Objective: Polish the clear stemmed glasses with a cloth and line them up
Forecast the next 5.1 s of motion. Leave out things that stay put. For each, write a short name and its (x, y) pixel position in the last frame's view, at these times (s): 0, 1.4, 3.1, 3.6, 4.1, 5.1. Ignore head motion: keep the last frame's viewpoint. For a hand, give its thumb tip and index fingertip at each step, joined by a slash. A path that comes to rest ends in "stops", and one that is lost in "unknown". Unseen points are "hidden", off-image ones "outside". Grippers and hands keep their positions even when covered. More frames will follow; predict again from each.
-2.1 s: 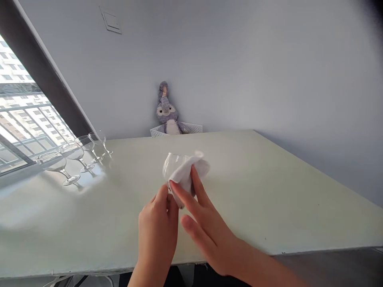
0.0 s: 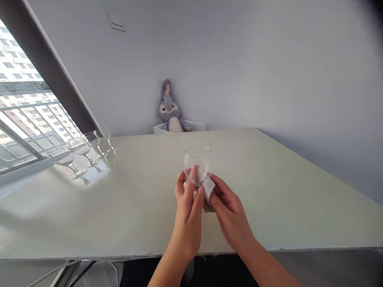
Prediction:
white cloth: (205, 188) (194, 194) hidden hidden (311, 216) (331, 210)
clear stemmed glass: (197, 171) (168, 185) (209, 202) (208, 200) (229, 143) (262, 133)
left hand: (199, 187)/(196, 167) (161, 169)/(163, 159) (224, 211)/(204, 175) (227, 228)/(212, 174) (239, 137)/(227, 125) (271, 133)/(253, 124)
right hand: (208, 190)/(204, 174) (202, 186)/(197, 185) unknown

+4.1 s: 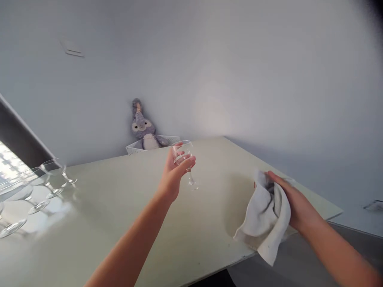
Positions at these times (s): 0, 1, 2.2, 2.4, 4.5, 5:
white cloth: (264, 217) (277, 207) (109, 242) (101, 249) hidden (160, 193)
clear stemmed glass: (186, 162) (223, 144) (223, 148) stops
clear stemmed glass: (6, 219) (6, 219) (6, 219) (6, 219) (130, 175) (155, 200)
left hand: (191, 157)/(183, 145) (230, 143)/(216, 136) (89, 233)/(93, 246) (75, 235)/(80, 249) (116, 187)/(118, 188) (142, 209)/(139, 213)
right hand: (267, 174)/(260, 177) (276, 186)/(266, 183) (139, 211)/(136, 204) (134, 222)/(128, 211) unknown

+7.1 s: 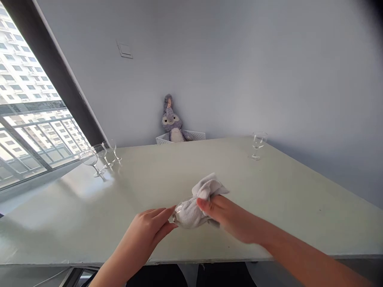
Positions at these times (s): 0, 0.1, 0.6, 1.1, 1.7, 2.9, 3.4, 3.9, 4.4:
white cloth: (202, 201) (202, 203) (210, 199) (183, 190) (198, 188) hidden (205, 184) (201, 174) (191, 200)
clear stemmed glass: (184, 215) (184, 213) (190, 206) (198, 213) (182, 190) (215, 219) (211, 177) (182, 166) (182, 172)
left hand: (176, 222)/(172, 227) (176, 220)/(175, 224) (177, 216)/(180, 208) (182, 215)/(183, 212) (180, 209)/(182, 217) (218, 243)/(225, 249) (198, 199)/(195, 192) (180, 153)/(177, 146) (180, 159)/(181, 151)
right hand: (200, 197)/(202, 216) (204, 189)/(202, 209) (216, 178)/(212, 196) (196, 194)/(203, 215) (187, 209)/(184, 188) unknown

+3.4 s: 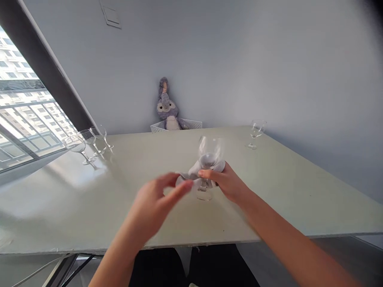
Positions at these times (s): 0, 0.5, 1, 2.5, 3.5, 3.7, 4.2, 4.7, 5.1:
white cloth: (202, 170) (198, 160) (186, 186) (179, 193) (207, 186) (236, 185) (309, 196) (306, 199) (298, 187)
clear stemmed glass: (209, 163) (178, 155) (181, 162) (176, 163) (188, 164) (208, 158) (247, 139) (256, 140) (253, 140)
left hand: (194, 184)/(192, 178) (176, 138)/(173, 131) (175, 144)/(176, 136) (161, 144)/(173, 146) (179, 148)/(192, 149) (196, 141)/(206, 139) (269, 124)/(259, 120) (280, 131)/(266, 127) (279, 131)/(255, 123)
right hand: (197, 171)/(199, 175) (200, 151)/(193, 152) (181, 178)/(181, 174) (181, 190)/(174, 181) (212, 171)/(224, 186) (252, 156)/(252, 174) (336, 176)/(324, 183) (330, 179)/(316, 185) (334, 178)/(309, 174)

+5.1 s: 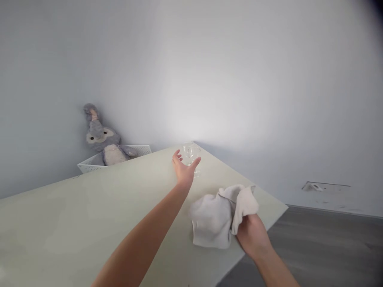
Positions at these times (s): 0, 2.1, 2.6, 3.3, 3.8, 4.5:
white cloth: (221, 215) hidden (135, 208) (93, 260) (99, 275) outside
clear stemmed glass: hidden outside (23, 256) (58, 281) outside outside
left hand: (199, 158)/(183, 152) outside (42, 253)/(47, 229) (88, 274)/(96, 251) outside/(102, 253) outside/(81, 261)

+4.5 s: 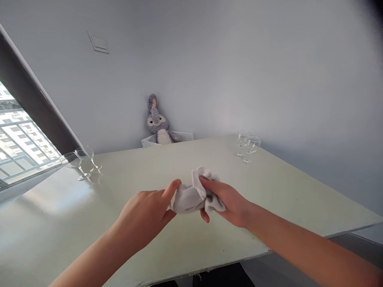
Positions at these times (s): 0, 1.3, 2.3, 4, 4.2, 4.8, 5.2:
white cloth: (197, 194) (203, 210) (185, 210) (193, 211) (201, 205) (208, 218) (205, 216)
clear stemmed glass: (182, 201) (191, 225) (184, 213) (187, 193) (189, 191) (192, 200) (183, 191)
left hand: (172, 208)/(178, 189) (199, 244)/(189, 236) (182, 215)/(180, 224) (198, 216)/(199, 200) (201, 219)/(205, 202) (193, 191)/(178, 169) (188, 187)/(181, 164)
right hand: (199, 176)/(198, 200) (202, 225)/(204, 234) (196, 220)/(189, 227) (190, 221)/(176, 213) (194, 216)/(184, 211) (206, 218)/(207, 236) (218, 215)/(203, 221)

